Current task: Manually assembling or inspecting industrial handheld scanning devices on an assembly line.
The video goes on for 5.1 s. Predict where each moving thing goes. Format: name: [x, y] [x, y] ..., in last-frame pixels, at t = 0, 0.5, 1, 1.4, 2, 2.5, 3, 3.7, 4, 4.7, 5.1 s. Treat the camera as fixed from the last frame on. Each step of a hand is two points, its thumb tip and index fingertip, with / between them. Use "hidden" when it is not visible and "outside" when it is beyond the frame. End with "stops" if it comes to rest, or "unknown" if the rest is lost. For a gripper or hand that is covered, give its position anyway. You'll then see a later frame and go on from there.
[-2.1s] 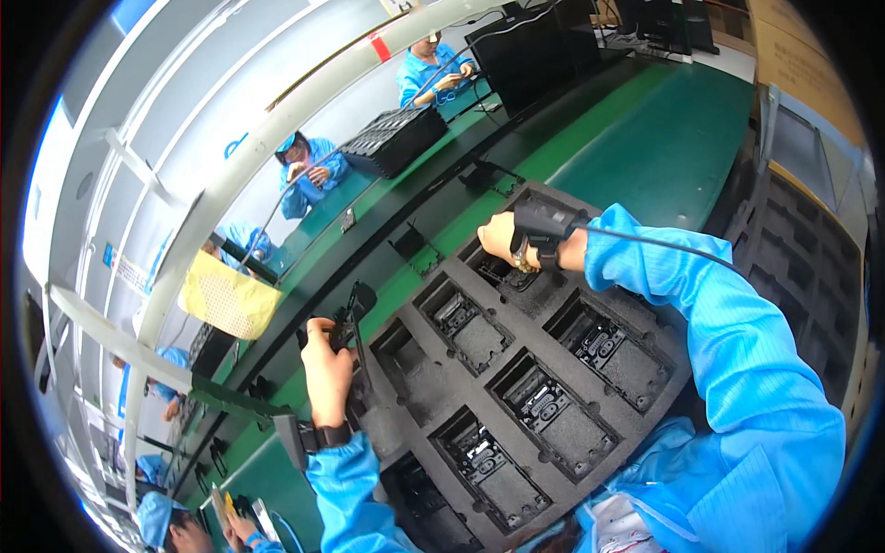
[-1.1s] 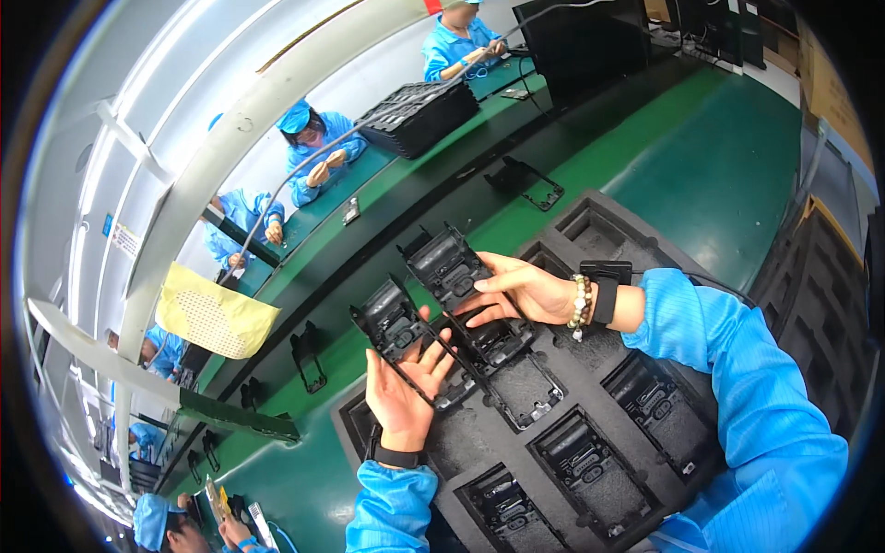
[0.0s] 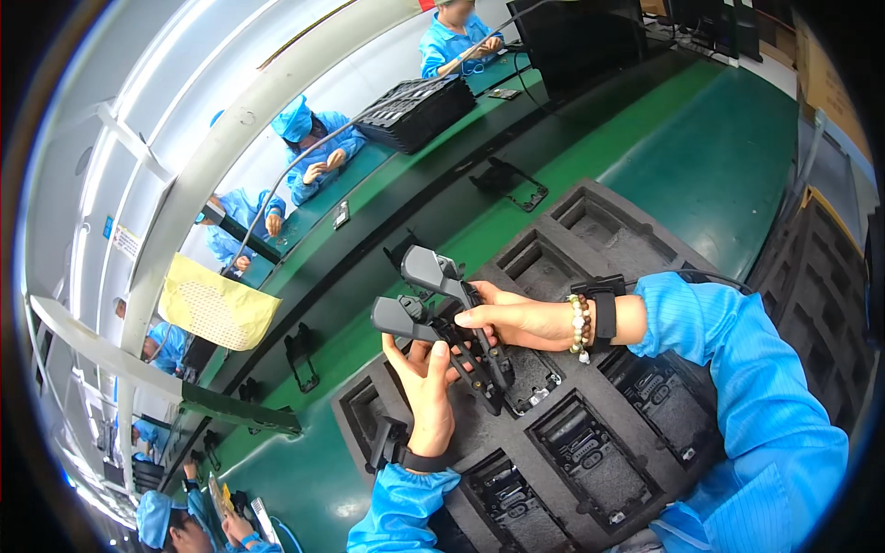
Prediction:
black plastic scanner housing frame: [431, 341] [432, 341] [407, 357] [401, 336] [404, 331] [406, 338] [419, 327] [414, 334] [400, 346] [417, 369] [411, 362]
black plastic scanner housing frame: [459, 307] [457, 320] [461, 287] [463, 268] [459, 275] [477, 259] [474, 282] [453, 289] [464, 303] [495, 348] [492, 330]
left hand: [435, 342]/[394, 322] [436, 335]/[398, 322] [371, 342]/[412, 328] [381, 342]/[388, 337] [386, 343]/[384, 332] [381, 345]/[399, 323] [404, 341]/[390, 313] [452, 359]/[379, 320] [451, 377]/[369, 316] [441, 359]/[407, 365] [459, 358]/[388, 344]
right hand: [461, 315]/[449, 301] [457, 325]/[463, 327] [469, 263]/[443, 303] [476, 256]/[461, 276] [478, 260]/[474, 278] [486, 248]/[470, 273] [473, 259]/[461, 308] [469, 335]/[442, 278] [485, 350]/[448, 271] [492, 334]/[459, 343] [487, 332]/[451, 276]

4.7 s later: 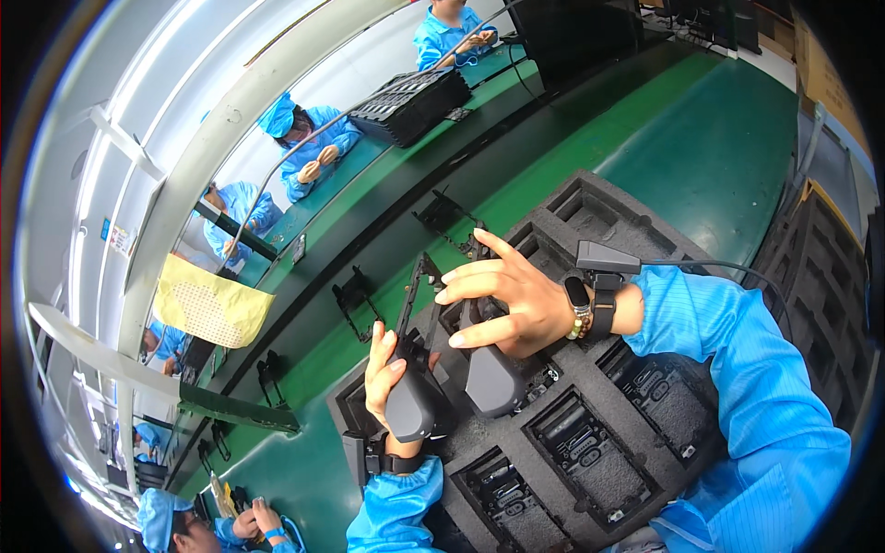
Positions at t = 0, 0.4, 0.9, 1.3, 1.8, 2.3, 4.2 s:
black plastic scanner housing frame: [412, 366] [405, 359] [376, 334] [387, 324] [392, 330] [387, 331] [606, 121]
black plastic scanner housing frame: [488, 346] [484, 328] [484, 251] [518, 137] [539, 133] [468, 214] [468, 214]
left hand: [436, 355]/[401, 363] [455, 355]/[381, 341] [410, 336]/[369, 316] [425, 333]/[376, 312] [428, 336]/[380, 312] [418, 338]/[377, 314] [394, 336]/[389, 318]
right hand: [487, 329]/[452, 340] [482, 327]/[443, 271] [471, 223]/[464, 260] [517, 122]/[513, 139] [538, 135]/[535, 145] [523, 143]/[532, 140] [616, 120]/[613, 115]

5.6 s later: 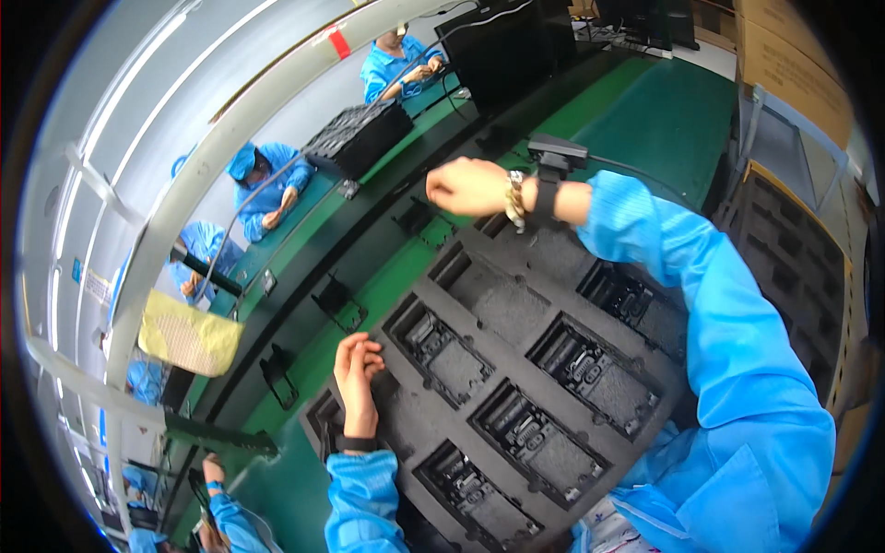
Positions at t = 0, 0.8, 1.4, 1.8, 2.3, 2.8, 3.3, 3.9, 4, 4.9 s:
black plastic scanner housing frame: [437, 348] [442, 351] [421, 294] [437, 292] [435, 290] [447, 289] [441, 294] [437, 301] stops
black plastic scanner housing frame: [418, 532] [419, 533] [315, 520] [364, 344] [387, 349] [385, 365] [375, 368] stops
left hand: [358, 342]/[366, 336] [415, 545]/[381, 514] [304, 521]/[287, 494] [377, 362]/[365, 322] [366, 355]/[388, 328] [360, 363]/[386, 351] [355, 364]/[373, 362] stops
right hand: [438, 196]/[438, 194] [456, 331]/[441, 316] [418, 284]/[402, 261] [439, 301]/[414, 286] [436, 270]/[421, 285] [444, 267]/[447, 288] [434, 280]/[440, 290] [432, 295]/[430, 303] stops

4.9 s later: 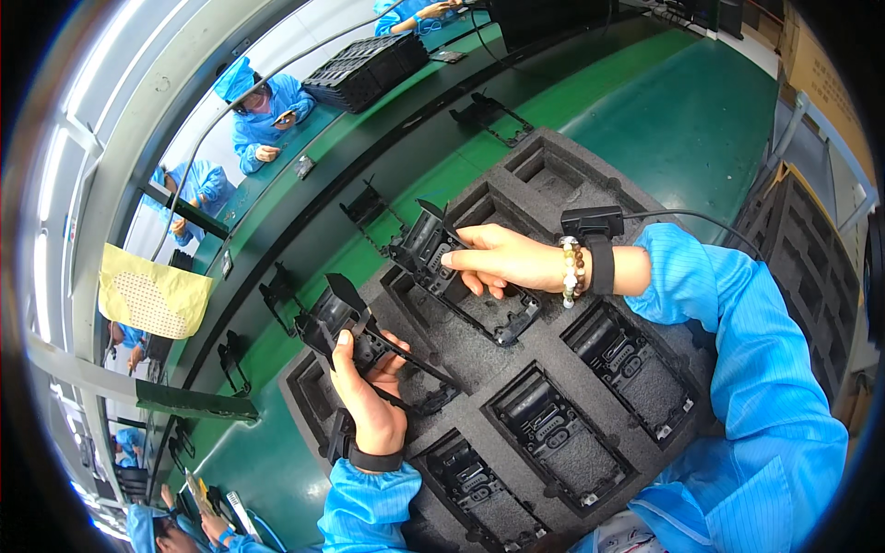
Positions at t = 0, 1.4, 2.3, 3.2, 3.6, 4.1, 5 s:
black plastic scanner housing frame: [454, 268] [430, 256] [427, 259] [428, 262] [428, 261] [428, 263] [428, 271]
black plastic scanner housing frame: [364, 339] [368, 309] [368, 309] [367, 310] [368, 311] [369, 312] [374, 323]
left hand: [340, 331]/[365, 331] [334, 333]/[371, 293] [335, 333]/[373, 294] [335, 334]/[371, 295] [333, 333]/[372, 296] [333, 334]/[373, 297] [330, 337]/[374, 307]
right hand: [446, 258]/[443, 265] [453, 237]/[432, 260] [450, 242]/[437, 267] [449, 244]/[447, 269] [448, 246]/[446, 270] [450, 246]/[447, 272] [447, 254]/[448, 282]

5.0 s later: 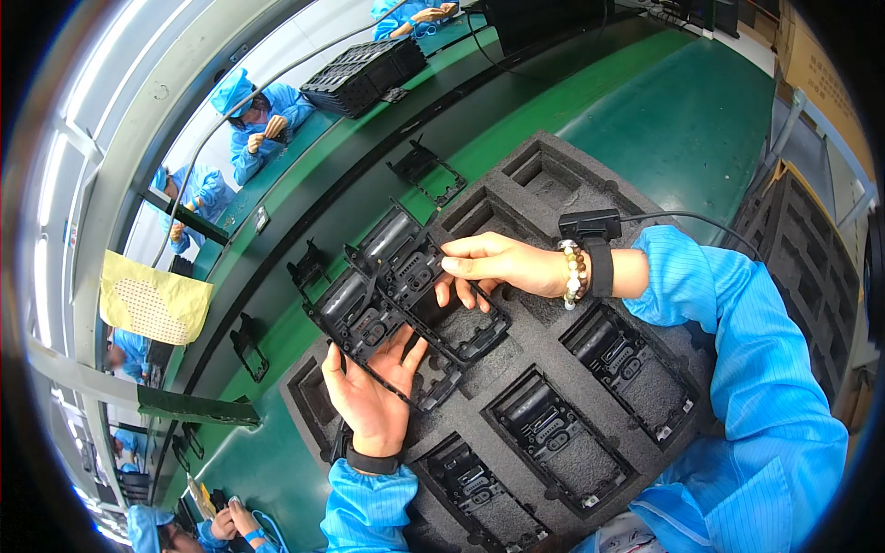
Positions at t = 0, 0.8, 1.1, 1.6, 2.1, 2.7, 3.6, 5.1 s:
black plastic scanner housing frame: [426, 276] [425, 261] [427, 283] [425, 263] [416, 264] [418, 259] [435, 238] [410, 276]
black plastic scanner housing frame: [373, 329] [368, 329] [371, 325] [360, 327] [345, 324] [371, 319] [372, 327] [373, 312]
left hand: [330, 343]/[373, 313] [343, 340]/[365, 301] [390, 337]/[356, 309] [362, 337]/[365, 316] [337, 337]/[350, 319] [351, 334]/[349, 317] [329, 338]/[358, 302] [391, 344]/[371, 309]
right hand: [445, 260]/[446, 288] [441, 227]/[429, 261] [433, 301]/[423, 301] [435, 251]/[418, 289] [442, 240]/[422, 265] [445, 235]/[432, 261] [455, 216]/[434, 253] [434, 307]/[409, 288]

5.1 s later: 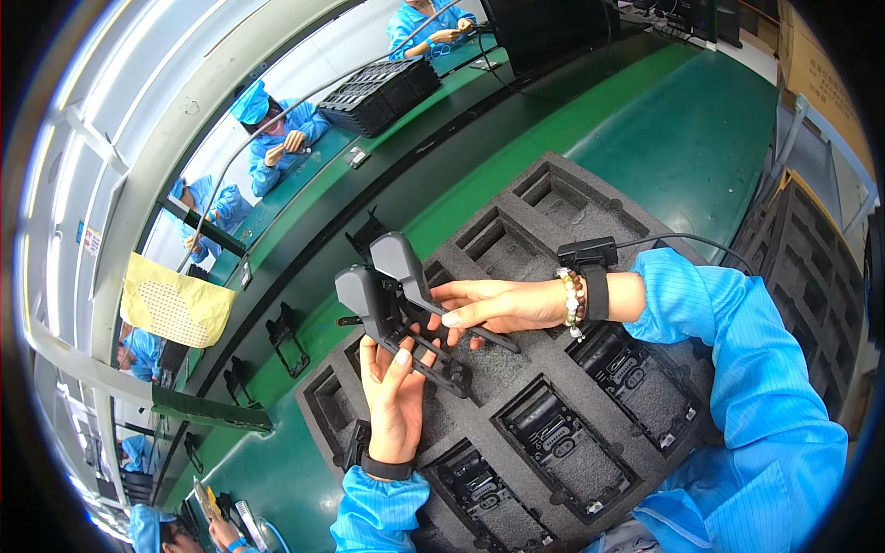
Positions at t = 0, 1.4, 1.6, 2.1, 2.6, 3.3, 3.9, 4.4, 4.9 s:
black plastic scanner housing frame: [426, 290] [442, 373] [438, 323] [428, 287] [434, 296] [434, 163] [413, 174] stops
black plastic scanner housing frame: [390, 324] [394, 388] [387, 369] [388, 377] [408, 362] [427, 355] [385, 351] [380, 307] [534, 132]
left hand: [407, 353]/[388, 321] [432, 391]/[387, 331] [433, 404]/[381, 327] [407, 401]/[380, 326] [378, 340]/[410, 325] [406, 335]/[433, 320] [350, 343]/[371, 322] [347, 345]/[353, 314] [376, 348]/[369, 317]
right hand: [448, 320]/[425, 302] [484, 391]/[419, 311] [474, 372]/[435, 273] [454, 338]/[445, 240] [458, 244]/[429, 272] [455, 155]/[456, 158] [383, 194]/[389, 193] [455, 278]/[441, 263] [521, 140]/[528, 132]

